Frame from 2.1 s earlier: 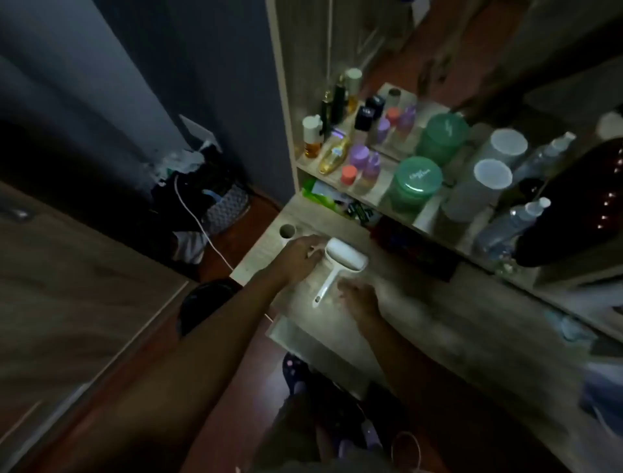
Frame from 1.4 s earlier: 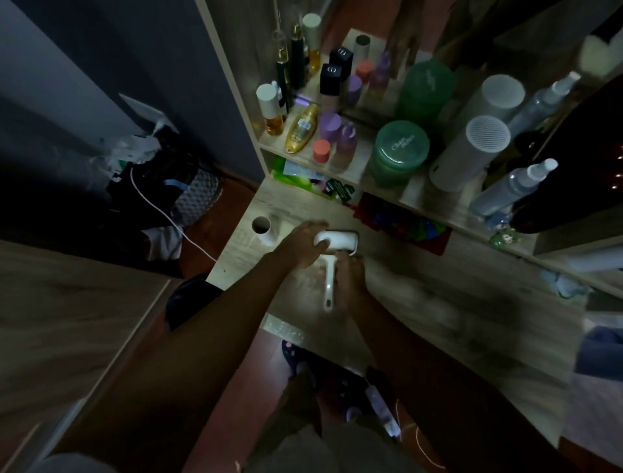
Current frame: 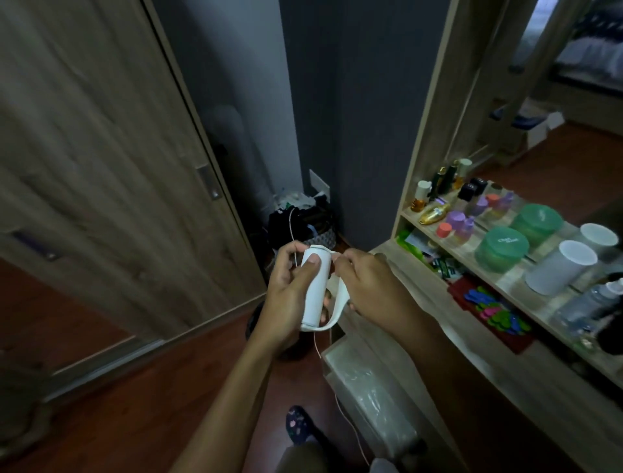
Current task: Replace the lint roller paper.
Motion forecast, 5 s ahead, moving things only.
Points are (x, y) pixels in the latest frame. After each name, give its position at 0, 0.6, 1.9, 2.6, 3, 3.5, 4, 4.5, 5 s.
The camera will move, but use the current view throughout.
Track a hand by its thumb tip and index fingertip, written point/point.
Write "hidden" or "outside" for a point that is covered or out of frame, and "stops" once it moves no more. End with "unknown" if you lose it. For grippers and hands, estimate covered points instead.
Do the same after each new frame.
white lint roller handle: (343, 295) (279, 249) (432, 297) (447, 325) stops
thin white lint paper roll: (315, 288) (257, 242) (381, 272) (400, 306) (396, 315) (396, 318) (395, 323) (387, 312) (397, 302)
round white end cap: hidden hidden (378, 280) (399, 308) (394, 316) (394, 316) (394, 320) (393, 308) (404, 305)
left hand: (317, 259)/(314, 255) (250, 210)/(247, 208) (391, 242)/(387, 243) (418, 275)/(415, 277) (416, 282)/(414, 285) (421, 282)/(417, 285) (413, 288)/(416, 290) (406, 272)/(402, 278) (414, 265)/(404, 262)
right hand: (331, 267)/(336, 272) (281, 212)/(286, 234) (440, 281)/(434, 292) (459, 313)/(466, 320) unknown

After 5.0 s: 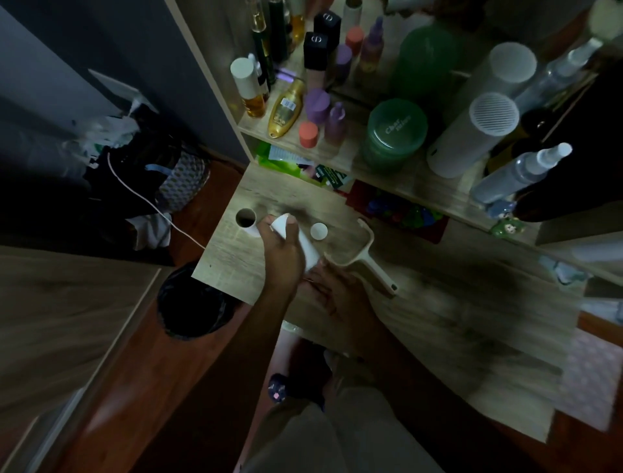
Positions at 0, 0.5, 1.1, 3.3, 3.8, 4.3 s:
thin white lint paper roll: (297, 243) (292, 246) (266, 241) (216, 297) stops
round white end cap: (302, 278) (314, 269) (305, 252) hidden (300, 258) (300, 258)
left hand: (291, 219)/(277, 214) (288, 223)/(276, 222) (260, 223)/(238, 227) (171, 325)/(175, 326) (170, 257)/(169, 247) (267, 227)/(252, 204)
right hand: (308, 280)/(305, 275) (319, 271)/(310, 270) (300, 253)/(305, 246) (195, 315)/(195, 307) (210, 256)/(208, 252) (314, 236)/(320, 241)

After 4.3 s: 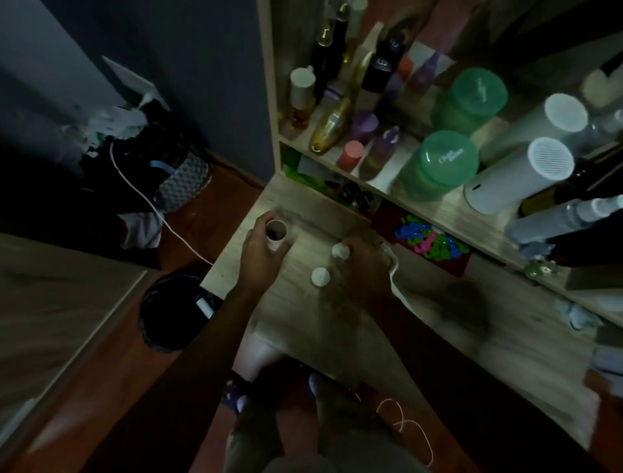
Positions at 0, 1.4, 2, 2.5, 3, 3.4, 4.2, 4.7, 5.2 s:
white lint paper roll: (275, 235) (281, 318) (288, 319) (281, 295) (247, 280) (232, 273) (236, 259) (239, 254) (255, 249)
round white end cap: (340, 252) (287, 245) (295, 256) (281, 246) (221, 252) (217, 246) (207, 234) (209, 224) hidden
round white end cap: (320, 277) (320, 277) (320, 277) (320, 277) (316, 275) (314, 280) (265, 286) (271, 283) (280, 288)
left hand: (293, 241)/(279, 215) (275, 258)/(289, 227) (282, 257)/(293, 253) (278, 266)/(277, 248) (235, 255)/(228, 254) (202, 250)/(210, 251) (204, 236)/(221, 236) (222, 238)/(222, 226) (255, 243)/(233, 210)
right hand: (339, 256)/(344, 261) (303, 255)/(294, 239) (311, 266)/(310, 261) (328, 247)/(319, 247) (317, 282)/(316, 265) (310, 272)/(317, 264) (270, 286)/(285, 274) (273, 276)/(288, 265) (288, 284)/(298, 273)

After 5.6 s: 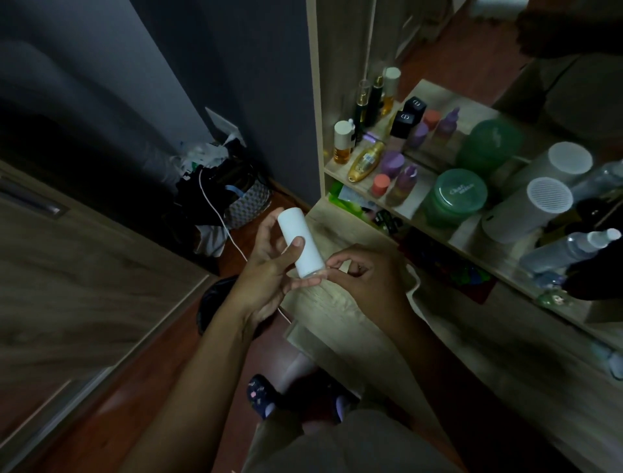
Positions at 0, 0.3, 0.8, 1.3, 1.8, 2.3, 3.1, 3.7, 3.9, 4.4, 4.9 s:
white lint roller handle: (411, 294) (411, 294) (409, 298) (395, 301) (346, 285) (343, 277) (353, 267) stops
white lint paper roll: (301, 243) (302, 245) (314, 254) (299, 257) (290, 259) (295, 258) (305, 250) (310, 252) (316, 254) (310, 253) (310, 257)
left hand: (304, 242)/(289, 212) (307, 247)/(290, 215) (319, 255)/(303, 223) (304, 256)/(287, 225) (292, 260)/(280, 224) (294, 258)/(287, 221) (312, 255)/(301, 211) (314, 258)/(308, 215) (320, 261)/(313, 217) (313, 259)/(307, 217) (311, 263)/(309, 221)
right hand: (324, 272)/(329, 266) (335, 271)/(334, 260) (401, 297)/(416, 292) (390, 290)/(385, 303) (344, 261)/(339, 260) (337, 247)/(351, 273) (345, 233)/(356, 258) (362, 259)/(361, 256) (373, 273)/(364, 256) (370, 270)/(367, 258) (359, 250)/(361, 254)

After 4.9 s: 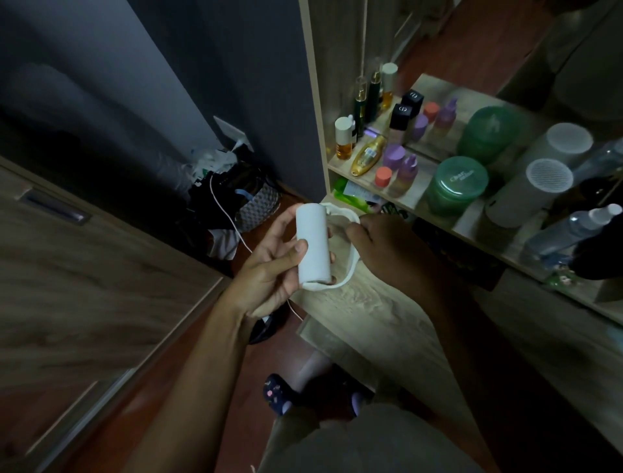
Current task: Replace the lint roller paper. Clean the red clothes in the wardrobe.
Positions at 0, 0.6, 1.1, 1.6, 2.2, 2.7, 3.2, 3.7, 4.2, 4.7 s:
white lint roller handle: (354, 251) (353, 247) (350, 251) (352, 243) (325, 228) (151, 237) (9, 200) outside outside outside
white lint paper roll: (313, 244) (316, 243) (315, 249) (318, 236) (291, 219) (121, 238) outside outside outside outside
wooden sliding wardrobe door: (88, 278) (88, 278) (88, 278) (88, 278) (88, 278) (88, 278) (88, 278) outside outside outside
left hand: (314, 247)/(312, 211) (318, 249)/(315, 200) (308, 256)/(308, 196) (312, 236)/(325, 212) (283, 219)/(296, 201) (112, 232)/(124, 223) outside/(7, 232) (22, 207)/(19, 218) (30, 199)/(30, 206) (11, 214)/(5, 222)
right hand: (361, 236)/(363, 241) (349, 219)/(358, 236) (343, 225)/(355, 236) (349, 217)/(353, 232) (319, 199)/(328, 224) (137, 246)/(163, 248) outside/(20, 212) outside outside outside

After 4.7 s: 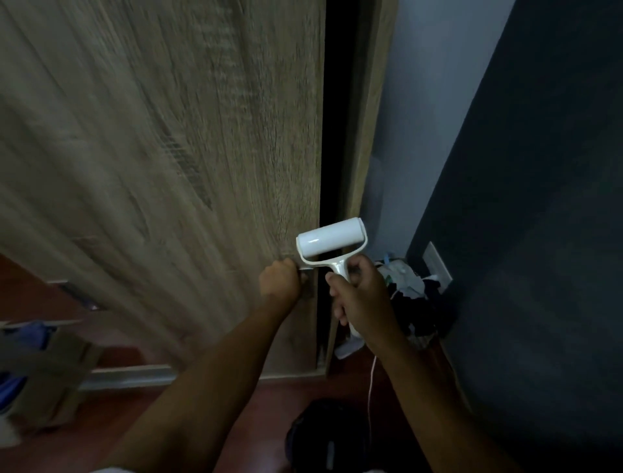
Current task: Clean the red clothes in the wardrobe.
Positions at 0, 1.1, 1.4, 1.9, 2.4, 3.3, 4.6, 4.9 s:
white lint roller handle: (338, 263) (140, 215) (94, 217) (70, 211) (165, 194) (165, 163) (158, 178) (157, 228)
white lint paper roll: (331, 237) (126, 190) (83, 193) (58, 186) (152, 167) (141, 147) (129, 165) (132, 217)
wooden sliding wardrobe door: (180, 190) outside outside outside outside stops
red long-sleeved garment: hidden (78, 163) (78, 163) (78, 163) (78, 163) (142, 199) (110, 204) (112, 195)
left hand: (304, 273)/(291, 272) (39, 178)/outside outside outside (103, 195)/(99, 190) (126, 225)/(132, 238) (56, 225)/(62, 234) (48, 220)/(53, 234)
right hand: (331, 273)/(337, 270) (133, 224)/(137, 223) (84, 223)/(94, 226) (59, 216)/(65, 222) (167, 197)/(153, 209) (169, 175)/(164, 174) (159, 189)/(158, 190) (160, 239)/(158, 237)

